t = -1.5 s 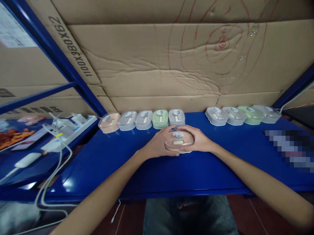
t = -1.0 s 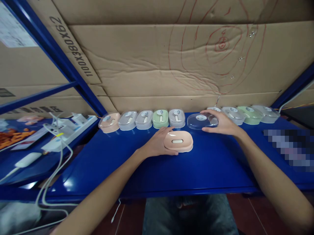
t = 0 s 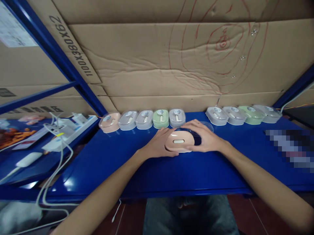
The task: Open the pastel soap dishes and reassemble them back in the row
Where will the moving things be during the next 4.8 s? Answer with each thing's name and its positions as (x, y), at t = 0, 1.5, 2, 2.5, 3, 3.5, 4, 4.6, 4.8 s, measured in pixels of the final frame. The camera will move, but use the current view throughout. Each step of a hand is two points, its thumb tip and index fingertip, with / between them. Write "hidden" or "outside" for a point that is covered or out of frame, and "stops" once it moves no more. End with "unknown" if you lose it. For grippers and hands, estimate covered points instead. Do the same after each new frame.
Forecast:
pink soap dish insert: (179, 140) (187, 127) (198, 124) (198, 125) (199, 124) (185, 135) (180, 139) stops
left hand: (180, 157)/(179, 129) (180, 156)/(178, 128) (178, 157)/(178, 126) (178, 156)/(177, 128) (177, 156)/(177, 128) (179, 157)/(176, 124) stops
right hand: (186, 148)/(180, 128) (189, 129)/(185, 126) (197, 130)/(195, 119) (198, 133)/(193, 119) (197, 132)/(194, 118) (184, 145)/(180, 126) (180, 151)/(175, 132) (179, 153)/(173, 135) (179, 153)/(174, 135)

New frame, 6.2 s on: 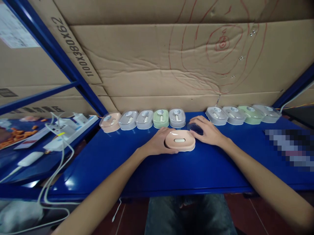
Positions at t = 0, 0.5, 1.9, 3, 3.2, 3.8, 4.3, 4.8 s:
clear lid with round sticker: (199, 127) (199, 126) (181, 135) (181, 137) stops
left hand: (179, 154)/(180, 132) (178, 154)/(179, 132) (182, 156)/(176, 123) (182, 156)/(179, 126) (183, 156)/(178, 127) (183, 155)/(182, 129) stops
right hand: (190, 132)/(188, 126) (196, 133)/(192, 123) (180, 148)/(175, 135) (179, 150)/(173, 136) (179, 150)/(173, 136) (179, 151)/(172, 137) (181, 152)/(171, 137) (181, 153)/(171, 137)

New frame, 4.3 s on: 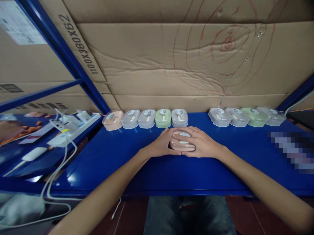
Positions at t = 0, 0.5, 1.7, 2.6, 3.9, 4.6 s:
clear lid with round sticker: (184, 138) (183, 138) (183, 138) (187, 136) (203, 114) (204, 115)
pink soap dish insert: (184, 142) (183, 142) (183, 141) (187, 140) (201, 117) (204, 118)
left hand: (185, 156)/(185, 130) (184, 156)/(186, 131) (183, 156)/(182, 128) (183, 155)/(181, 126) (182, 151)/(180, 128) (181, 146)/(179, 126)
right hand: (183, 153)/(173, 136) (183, 153)/(173, 137) (181, 149)/(173, 137) (186, 149)/(180, 133) (196, 118)/(201, 112) (183, 124)/(185, 112)

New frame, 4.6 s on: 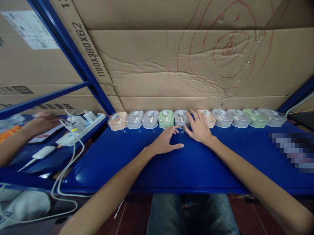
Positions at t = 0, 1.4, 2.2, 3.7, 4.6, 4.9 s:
clear lid with round sticker: (182, 116) (187, 143) (187, 130) (188, 126) (188, 123) (188, 123)
gray soap dish insert: (182, 119) (187, 146) (186, 144) stops
white soap dish base: (182, 120) (187, 147) stops
left hand: (184, 146)/(182, 127) (187, 161)/(186, 129) (187, 159)/(183, 121) (186, 159)/(186, 136) (185, 158)/(188, 133) (187, 157)/(188, 133)
right hand: (185, 125)/(188, 113) (186, 160)/(180, 137) (193, 137)/(189, 127) (191, 133)/(185, 126) (194, 129)/(187, 124) (193, 130)/(186, 125)

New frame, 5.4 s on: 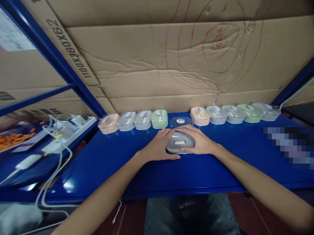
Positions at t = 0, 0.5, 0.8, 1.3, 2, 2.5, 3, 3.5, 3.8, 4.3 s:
gray soap dish insert: (180, 142) (179, 142) (179, 141) (185, 133) (194, 120) (197, 119) (197, 119) (195, 120) (188, 127) (182, 137)
left hand: (181, 160)/(178, 130) (178, 157)/(178, 129) (178, 157)/(177, 127) (178, 157)/(176, 126) (178, 155)/(175, 137) (178, 155)/(175, 136) (179, 157)/(177, 137) (179, 158)/(177, 134) (179, 156)/(176, 131) (179, 154)/(175, 124)
right hand: (180, 151)/(174, 130) (180, 155)/(173, 134) (179, 152)/(174, 134) (184, 141)/(182, 128) (202, 113)/(190, 115) (207, 110)/(196, 113) (206, 111)/(195, 114) (203, 113)/(193, 115) (189, 132)/(186, 125) (182, 147)/(178, 133)

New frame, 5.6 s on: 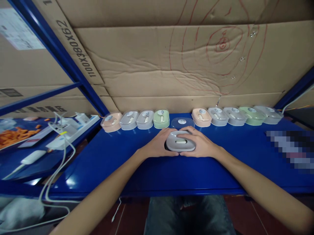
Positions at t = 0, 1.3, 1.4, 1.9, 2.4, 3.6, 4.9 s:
left hand: (179, 157)/(180, 133) (179, 156)/(180, 133) (178, 156)/(180, 133) (179, 157)/(180, 134) (178, 157)/(180, 136) (178, 158)/(181, 136) (178, 150)/(172, 122)
right hand: (181, 156)/(176, 138) (181, 155)/(175, 139) (181, 155)/(175, 138) (183, 140)/(180, 129) (189, 131)/(184, 125) (189, 134)/(185, 126) (187, 134)/(184, 124)

